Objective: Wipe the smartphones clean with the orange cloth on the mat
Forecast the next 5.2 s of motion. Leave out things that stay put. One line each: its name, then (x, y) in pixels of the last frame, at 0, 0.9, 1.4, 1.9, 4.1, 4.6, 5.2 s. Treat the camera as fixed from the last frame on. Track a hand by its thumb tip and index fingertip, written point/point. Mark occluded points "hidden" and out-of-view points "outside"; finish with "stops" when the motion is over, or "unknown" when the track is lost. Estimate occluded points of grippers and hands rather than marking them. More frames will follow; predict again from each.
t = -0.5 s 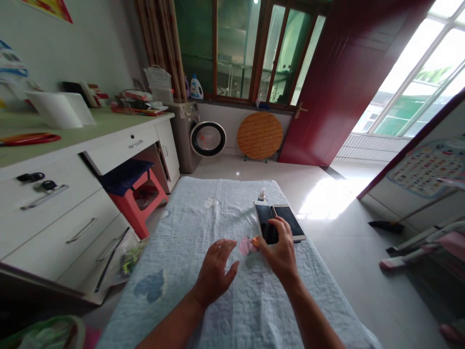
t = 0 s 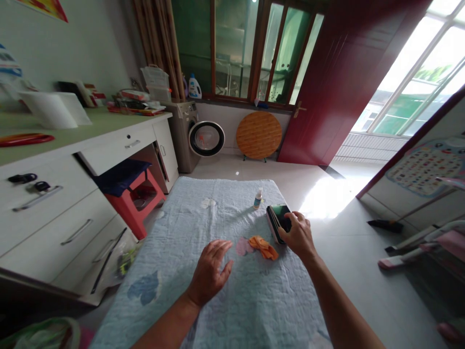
white smartphone: (281, 218) (285, 220) (286, 222) (284, 222) hidden (182, 231) (180, 231)
stack of gold and dark smartphones: (278, 227) (278, 227) (289, 230) (287, 230) hidden (176, 244) (177, 239)
left hand: (228, 259)/(233, 245) (269, 214)/(270, 216) unknown
right hand: (282, 227)/(285, 217) (295, 214)/(293, 214) (289, 214)/(284, 221) (287, 216)/(286, 222) unknown

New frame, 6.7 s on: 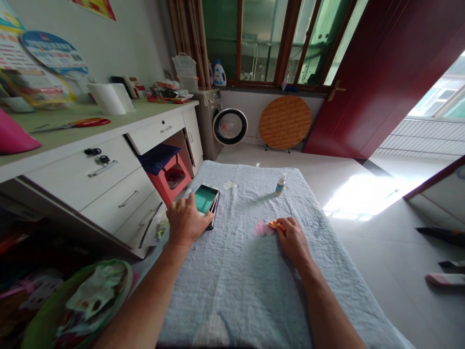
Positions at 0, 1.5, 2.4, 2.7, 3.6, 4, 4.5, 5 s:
white smartphone: (204, 201) (253, 233) (252, 230) (252, 229) (254, 233) stops
orange cloth: (277, 226) (277, 223) (251, 233) (249, 235) (255, 225) stops
left hand: (207, 210)/(192, 193) (254, 255)/(249, 223) (259, 255)/(249, 223) (257, 254)/(249, 225) (256, 255)/(249, 222) (256, 254)/(250, 222) (255, 255)/(251, 225) (255, 256)/(251, 226)
right hand: (280, 229)/(274, 224) (276, 222)/(275, 225) (259, 239)/(247, 239) (257, 241)/(247, 241) (261, 227)/(253, 224) (261, 228)/(252, 226) (264, 231)/(260, 223) (259, 231)/(256, 224)

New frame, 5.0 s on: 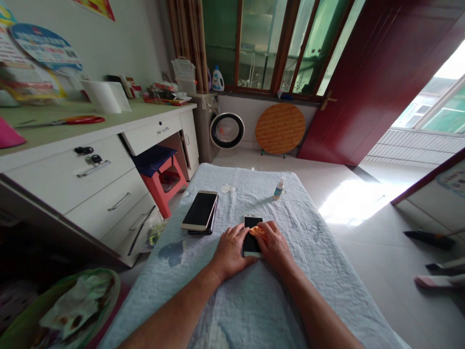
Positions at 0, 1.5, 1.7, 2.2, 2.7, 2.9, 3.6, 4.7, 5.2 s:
orange cloth: (256, 232) (255, 226) (257, 216) (251, 218) (259, 216) (259, 215) (246, 214) (252, 221) (248, 234)
right hand: (259, 235)/(256, 228) (258, 226)/(252, 227) (259, 217)/(254, 219) (254, 218)/(249, 219) (262, 219)/(255, 218) (261, 218)/(255, 217) (245, 218)/(240, 220) (257, 225)/(249, 223) (253, 235)/(245, 239)

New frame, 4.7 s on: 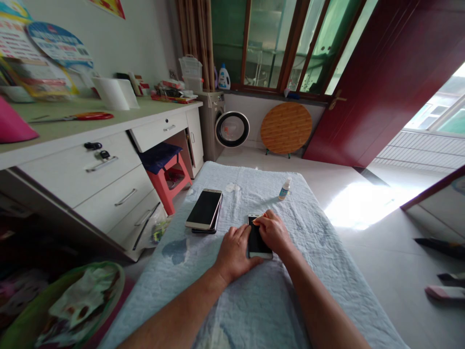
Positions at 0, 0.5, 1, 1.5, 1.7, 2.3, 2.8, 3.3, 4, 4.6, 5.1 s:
orange cloth: (256, 222) (252, 234) (256, 228) (261, 212) (256, 212) (252, 213) (263, 211) (258, 209) (260, 209) (266, 210) (255, 215)
left hand: (264, 261)/(256, 229) (262, 255)/(252, 230) stops
right hand: (262, 226)/(254, 224) (258, 236)/(250, 240) (260, 228)/(254, 231) (259, 214)/(257, 214) (255, 215)/(251, 214) (253, 218)/(246, 214) (261, 214)/(258, 211) (256, 214)/(253, 213) (259, 213)/(255, 211) (265, 214)/(263, 215) (254, 218)/(248, 220)

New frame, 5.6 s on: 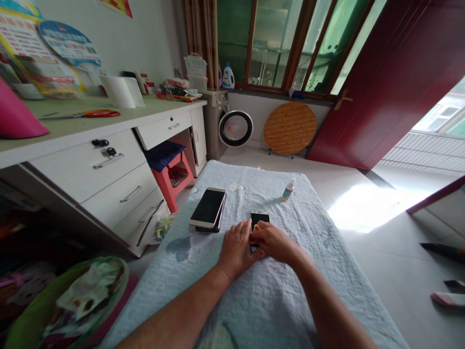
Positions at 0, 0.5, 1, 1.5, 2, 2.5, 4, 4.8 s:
orange cloth: (256, 233) (264, 245) (261, 244) (263, 225) (266, 216) (260, 237) (268, 230) (273, 261)
right hand: (256, 242)/(251, 248) (272, 252)/(259, 258) (263, 251)/(257, 258) (262, 228)/(257, 229) (265, 221)/(259, 220) (261, 245)/(254, 247) (269, 229)/(271, 230) (266, 256)/(269, 257)

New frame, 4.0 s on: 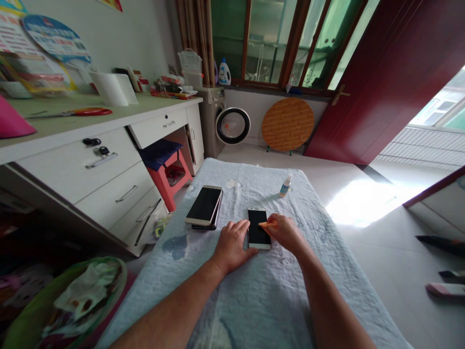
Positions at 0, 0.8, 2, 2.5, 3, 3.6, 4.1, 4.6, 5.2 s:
orange cloth: (265, 226) (270, 256) (266, 206) (266, 204) (256, 199) (252, 200) (266, 203) (271, 216) (280, 235)
right hand: (266, 226)/(268, 227) (263, 252)/(266, 253) (267, 205)/(264, 206) (264, 205)/(262, 209) (255, 204)/(252, 206) (250, 204)/(248, 206) (265, 205)/(263, 207) (267, 210)/(267, 215) (269, 223)/(270, 231)

